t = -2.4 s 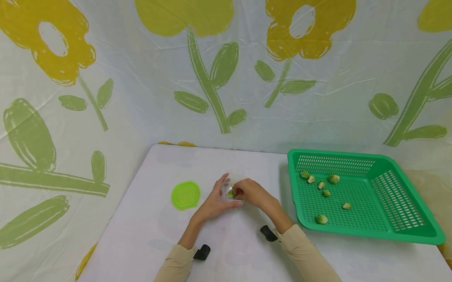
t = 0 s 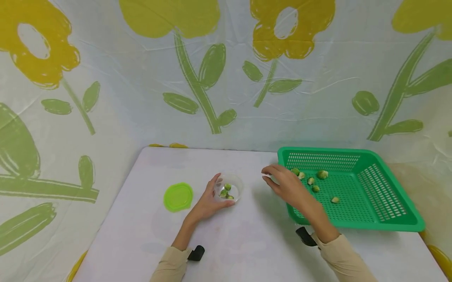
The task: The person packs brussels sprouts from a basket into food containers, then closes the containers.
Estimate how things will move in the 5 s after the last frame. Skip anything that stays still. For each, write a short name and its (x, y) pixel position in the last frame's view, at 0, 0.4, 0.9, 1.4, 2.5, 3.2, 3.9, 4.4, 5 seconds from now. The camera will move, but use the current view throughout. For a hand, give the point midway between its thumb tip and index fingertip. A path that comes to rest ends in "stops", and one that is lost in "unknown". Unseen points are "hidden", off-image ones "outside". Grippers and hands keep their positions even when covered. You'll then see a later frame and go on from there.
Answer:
large green brussels sprout: (312, 214) (312, 214) (312, 214) (312, 214) (311, 213) (311, 213) (310, 203) (308, 188) (304, 177)
right hand: (264, 178) (278, 177) (295, 182) (307, 193) (310, 214) (310, 215) (308, 205) (307, 190) (305, 180)

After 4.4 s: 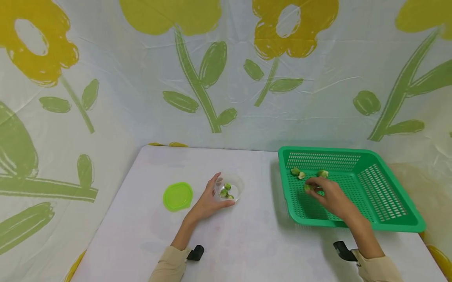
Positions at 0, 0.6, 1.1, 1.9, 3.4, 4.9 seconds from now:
large green brussels sprout: (309, 188) (305, 177) (296, 172) (273, 171) (238, 181) (230, 189)
right hand: (308, 190) (305, 180) (296, 175) (273, 173) (237, 183) (231, 192)

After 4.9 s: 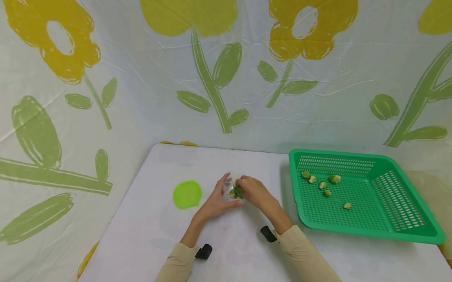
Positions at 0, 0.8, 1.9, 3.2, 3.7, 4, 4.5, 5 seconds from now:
right hand: (241, 192) (242, 190) (249, 184) (290, 157) (303, 158) (307, 160) (307, 167) (308, 173)

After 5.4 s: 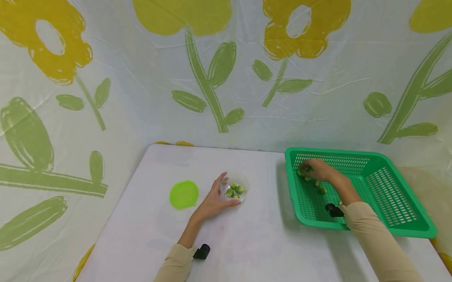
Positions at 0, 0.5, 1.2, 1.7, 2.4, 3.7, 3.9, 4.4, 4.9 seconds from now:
green brussels sprout: (302, 172) (302, 172) (301, 172) (305, 168) (307, 164) (290, 163) (285, 164) (274, 167) (258, 172)
right hand: (303, 173) (301, 174) (300, 173) (306, 169) (306, 165) (291, 165) (286, 167) (274, 169) (259, 174)

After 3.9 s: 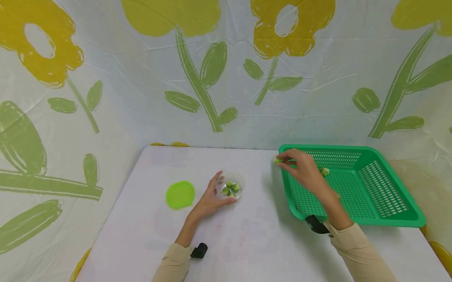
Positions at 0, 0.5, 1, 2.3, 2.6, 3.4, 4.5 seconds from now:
green brussels sprout: (278, 161) (267, 164) (252, 169) (232, 182) (230, 184) (229, 185) (231, 192)
right hand: (279, 163) (268, 166) (252, 171) (231, 184) (230, 185) (228, 185) (233, 184)

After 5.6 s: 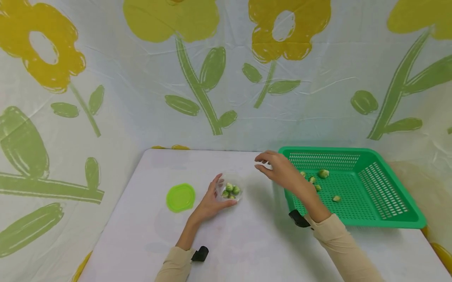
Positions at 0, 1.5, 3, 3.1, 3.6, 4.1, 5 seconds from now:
right hand: (257, 166) (294, 156) (300, 173) (301, 174) (301, 177) (301, 179) (305, 170)

